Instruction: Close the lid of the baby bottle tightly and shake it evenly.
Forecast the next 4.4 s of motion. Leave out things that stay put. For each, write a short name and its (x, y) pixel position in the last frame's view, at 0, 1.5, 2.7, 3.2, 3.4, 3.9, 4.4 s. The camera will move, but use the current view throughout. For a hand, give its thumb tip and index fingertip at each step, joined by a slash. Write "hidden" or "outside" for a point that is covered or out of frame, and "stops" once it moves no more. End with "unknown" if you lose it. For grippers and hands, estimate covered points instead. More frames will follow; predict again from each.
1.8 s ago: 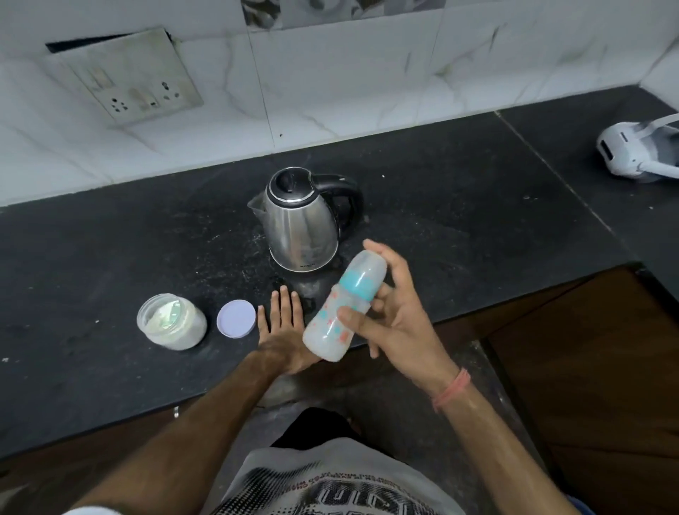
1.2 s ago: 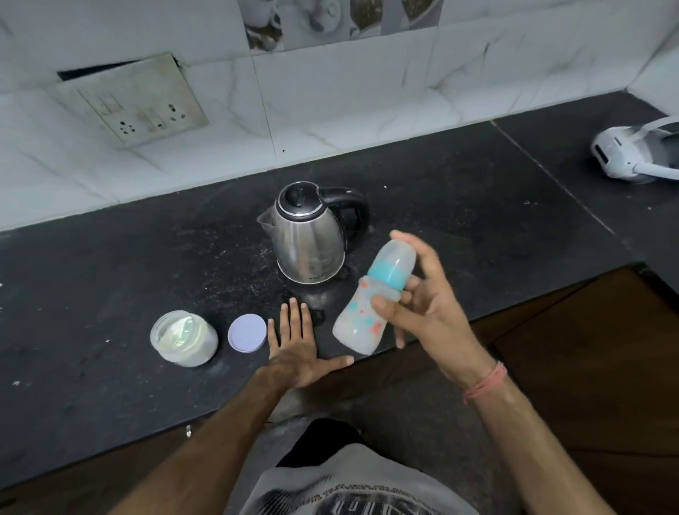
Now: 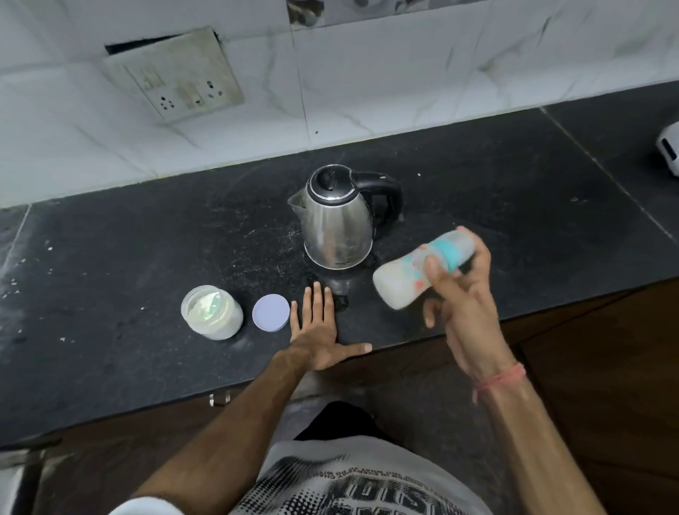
baby bottle with teal collar: (422, 270) (377, 320) (405, 300) (388, 324) (425, 287) (427, 298) (427, 302)
right hand: (417, 267)/(444, 229) (381, 308)/(407, 258) (408, 292)/(428, 249) (397, 315)/(417, 257) (428, 285)/(452, 251) (427, 298)/(456, 250) (432, 296)/(464, 249)

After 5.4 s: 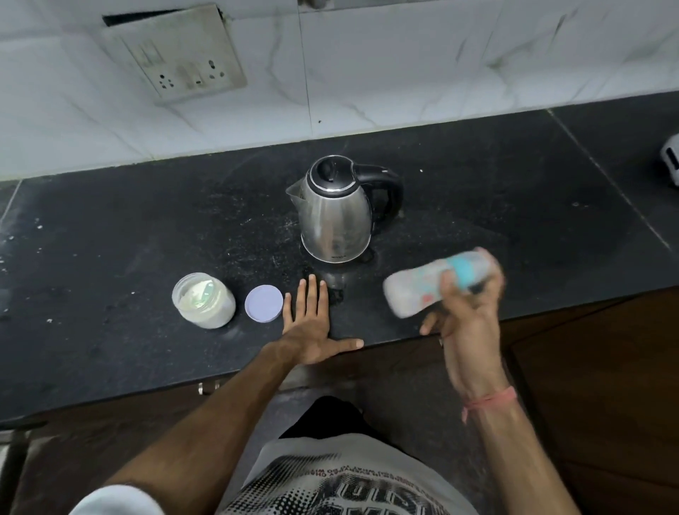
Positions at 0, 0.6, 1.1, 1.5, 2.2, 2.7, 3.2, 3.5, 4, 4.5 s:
baby bottle with teal collar: (437, 282) (412, 317) (445, 279) (426, 285) (439, 286) (409, 289) (416, 279) (379, 291) (397, 290) (413, 274)
left hand: (364, 342)/(319, 281) (364, 342)/(319, 281) (365, 342)/(319, 282) (362, 344)/(320, 281) (363, 345)/(320, 281) (365, 343)/(320, 281) (362, 343)/(319, 281) (351, 325)/(316, 282) (355, 327)/(319, 282) (356, 327)/(321, 280)
right hand: (442, 272)/(471, 249) (419, 305)/(446, 265) (442, 277)/(480, 236) (440, 274)/(467, 239) (442, 284)/(464, 257) (408, 279)/(441, 237) (427, 270)/(452, 225) (383, 287)/(411, 229) (397, 284)/(426, 236) (413, 275)/(445, 232)

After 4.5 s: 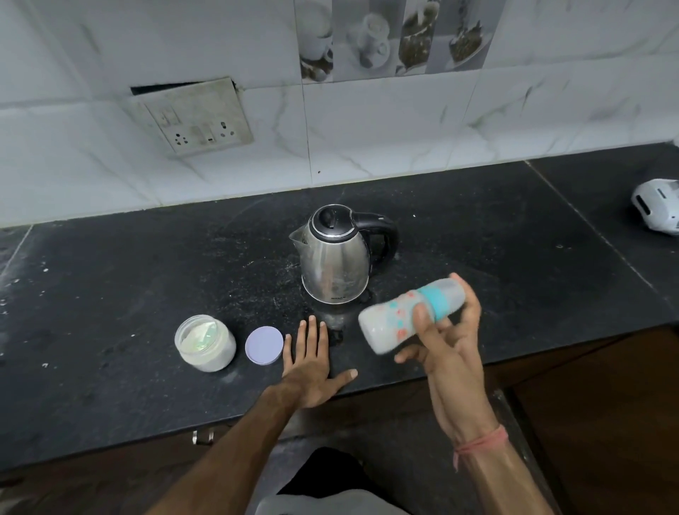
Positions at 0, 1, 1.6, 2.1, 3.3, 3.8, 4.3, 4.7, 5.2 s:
baby bottle with teal collar: (412, 314) (420, 310) (421, 315) (428, 323) (403, 342) (399, 344) (460, 316) (381, 344) (397, 335)
right hand: (411, 316)/(439, 275) (424, 306)/(450, 271) (425, 308)/(449, 271) (428, 317)/(457, 290) (411, 330)/(447, 295) (408, 333)/(439, 291) (464, 312)/(490, 283) (391, 339)/(416, 282) (409, 330)/(436, 280)

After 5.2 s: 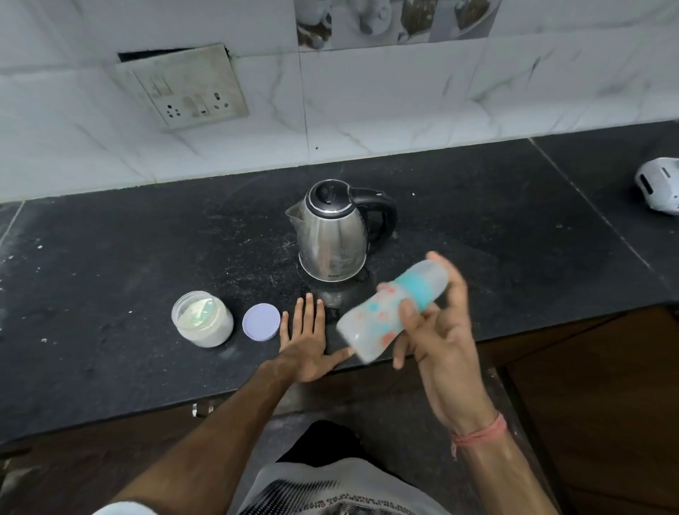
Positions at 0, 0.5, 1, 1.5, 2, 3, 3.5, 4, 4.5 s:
baby bottle with teal collar: (393, 309) (393, 303) (402, 302) (392, 324) (374, 325) (419, 283) (448, 269) (425, 298) (417, 297)
right hand: (404, 303)/(432, 255) (396, 299)/(430, 252) (404, 301)/(433, 253) (400, 314)/(415, 257) (377, 317)/(394, 256) (424, 276)/(447, 232) (453, 266)/(479, 228) (428, 296)/(456, 257) (432, 288)/(448, 249)

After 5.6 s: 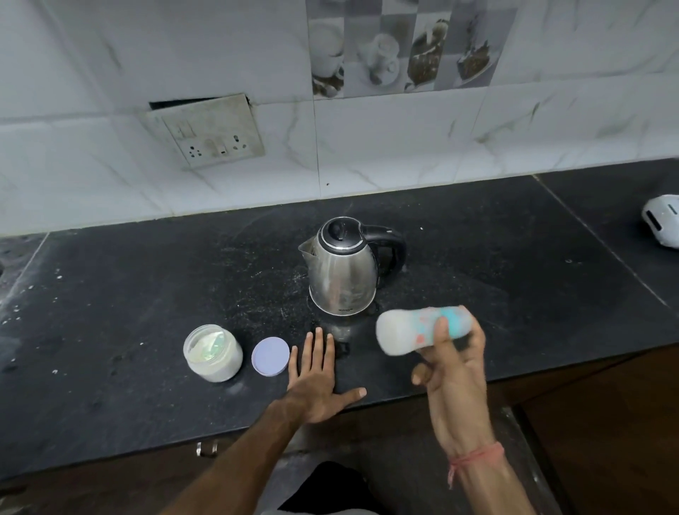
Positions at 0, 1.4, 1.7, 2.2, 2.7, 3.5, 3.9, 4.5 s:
baby bottle with teal collar: (423, 329) (396, 341) (405, 335) (396, 344) (379, 357) (398, 344) (392, 355) (417, 333)
left hand: (366, 388)/(326, 333) (356, 393)/(328, 332) (358, 393)/(328, 332) (355, 393)/(327, 331) (353, 393)/(326, 332) (358, 391)/(327, 332) (355, 379)/(326, 332) (355, 378)/(328, 333)
right hand: (430, 328)/(445, 303) (402, 337)/(431, 295) (411, 334)/(443, 283) (403, 343)/(437, 294) (382, 352)/(408, 307) (404, 340)/(426, 298) (401, 345)/(424, 298) (420, 331)/(445, 292)

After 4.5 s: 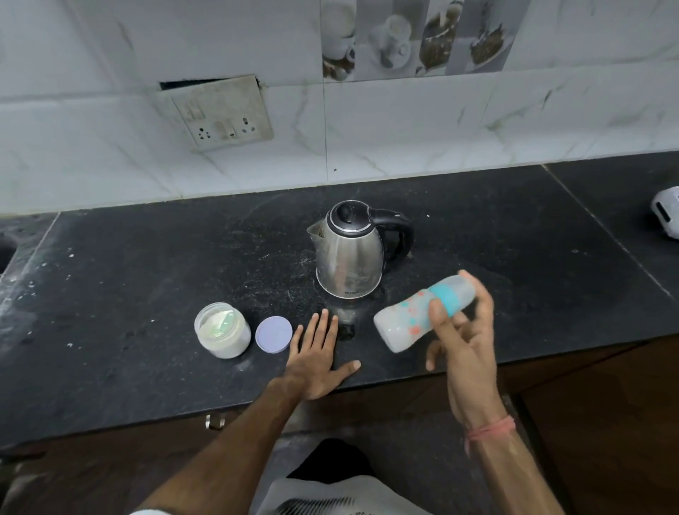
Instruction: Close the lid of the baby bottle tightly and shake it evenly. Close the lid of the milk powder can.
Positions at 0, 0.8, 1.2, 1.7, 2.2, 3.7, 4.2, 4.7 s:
baby bottle with teal collar: (423, 312) (434, 311) (414, 323) (420, 333) (417, 331) (402, 328) stops
left hand: (360, 358)/(334, 315) (359, 359)/(333, 315) (358, 360)/(333, 314) (359, 359)/(333, 314) (360, 358)/(332, 314) (322, 356)/(301, 332) (252, 350)/(202, 350) (251, 330)/(211, 312)
right hand: (427, 310)/(452, 273) (438, 307)/(457, 278) (427, 312)/(446, 272) (413, 338)/(449, 294) (402, 340)/(430, 303) (378, 322)/(397, 291) (286, 350)/(281, 321) (260, 340)/(254, 297)

